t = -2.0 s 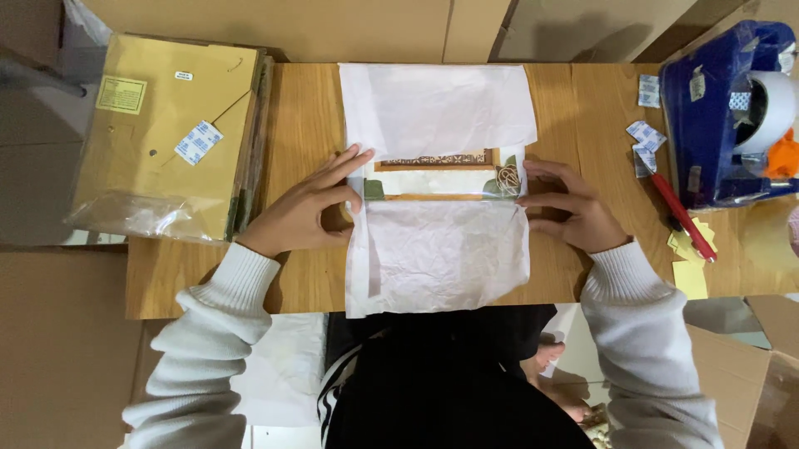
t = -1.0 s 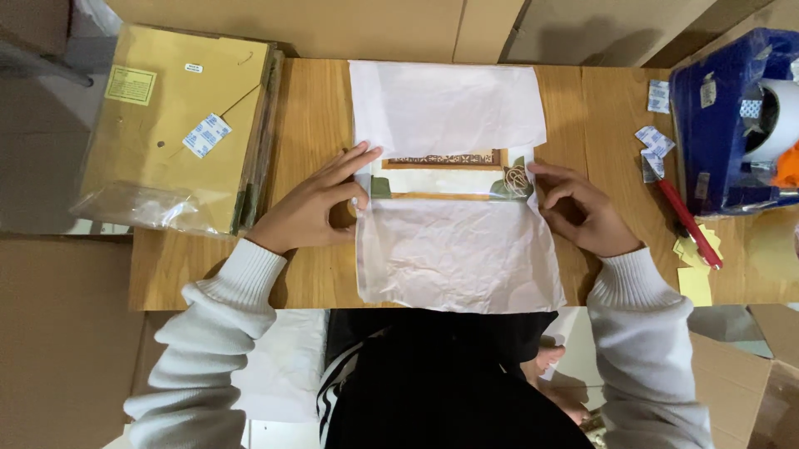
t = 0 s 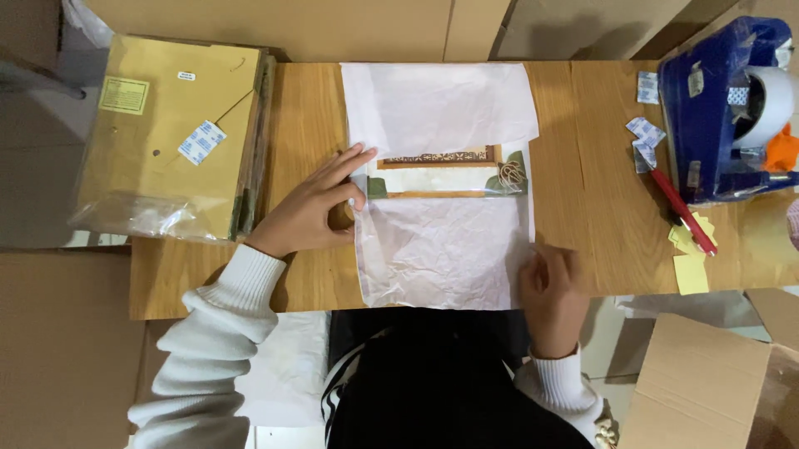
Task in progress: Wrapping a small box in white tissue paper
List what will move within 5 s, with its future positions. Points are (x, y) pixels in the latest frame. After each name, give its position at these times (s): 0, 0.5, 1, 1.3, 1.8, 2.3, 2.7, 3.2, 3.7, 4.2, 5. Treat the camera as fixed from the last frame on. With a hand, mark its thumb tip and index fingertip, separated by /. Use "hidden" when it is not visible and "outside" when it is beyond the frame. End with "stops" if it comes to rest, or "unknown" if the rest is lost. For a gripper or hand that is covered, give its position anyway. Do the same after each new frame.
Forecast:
white tissue paper: (441, 191) (440, 191) (441, 191) (441, 192) (441, 191) (441, 188) (443, 149) (448, 140) (441, 140) stops
left hand: (358, 230)/(357, 209) (358, 228)/(358, 207) (355, 230)/(357, 208) (355, 230)/(356, 209) (357, 229)/(356, 209) (358, 225)/(355, 209) (358, 210)/(369, 195) (356, 197)/(368, 176) (362, 187)/(370, 170) (357, 153)/(348, 184) (367, 117)/(370, 119)
right hand: (535, 262)/(536, 249) (510, 306)/(518, 288) (572, 238)/(561, 225) (545, 218)/(528, 212) (529, 216)/(528, 207) (526, 214)/(521, 208) (526, 202)/(528, 201) (523, 188)/(539, 199) (530, 178)/(541, 179) (533, 137)/(528, 152) (527, 126)/(524, 137)

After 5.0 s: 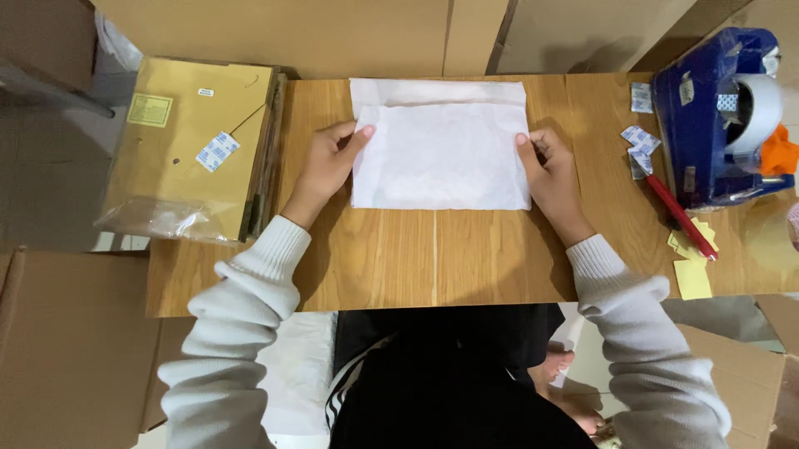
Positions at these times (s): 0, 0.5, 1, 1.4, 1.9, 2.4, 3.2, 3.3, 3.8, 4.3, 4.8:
left hand: (371, 128)/(374, 130) (360, 115)/(360, 112) (366, 121)/(367, 117) (363, 116)/(364, 114) (364, 118)/(358, 108) (367, 115)/(371, 114) (370, 115)/(369, 111) (368, 113)/(370, 111) (438, 180)/(433, 135) (441, 181)/(437, 132) (444, 181)/(441, 134)
right hand: (523, 135)/(521, 147) (519, 123)/(522, 129) (524, 127)/(527, 126) (523, 122)/(529, 125) (517, 116)/(523, 104) (503, 112)/(508, 120) (494, 122)/(507, 118) (501, 118)/(508, 120) (514, 121)/(511, 120) (647, 109)/(646, 96) (784, 130)/(768, 165)

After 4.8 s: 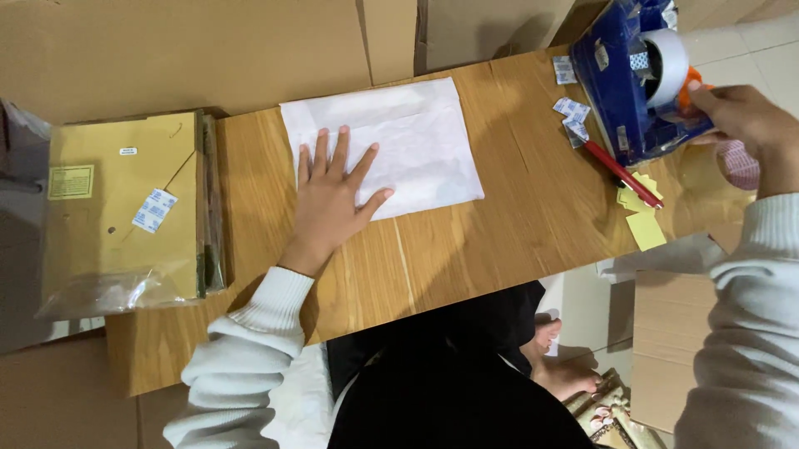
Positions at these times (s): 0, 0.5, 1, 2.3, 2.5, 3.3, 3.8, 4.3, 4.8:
strip of clear tape: hidden hidden (680, 98) (698, 127) (697, 127) (694, 138) (694, 138) (701, 145) (441, 128)
left hand: (390, 191)/(377, 146) (391, 192)/(377, 147) (391, 193)/(377, 147) (391, 193)/(378, 148) (391, 193)/(378, 147) (389, 192)/(376, 147) (389, 193)/(376, 147) (388, 193)/(374, 146) (368, 166)/(370, 154)
right hand: (689, 78)/(684, 112) (667, 87)/(679, 107) (669, 88)/(670, 111) (718, 139)/(709, 147) (716, 140)/(714, 153) (696, 129)/(687, 164) (698, 130)/(678, 161) (698, 139)/(677, 163) (444, 136)/(443, 125)

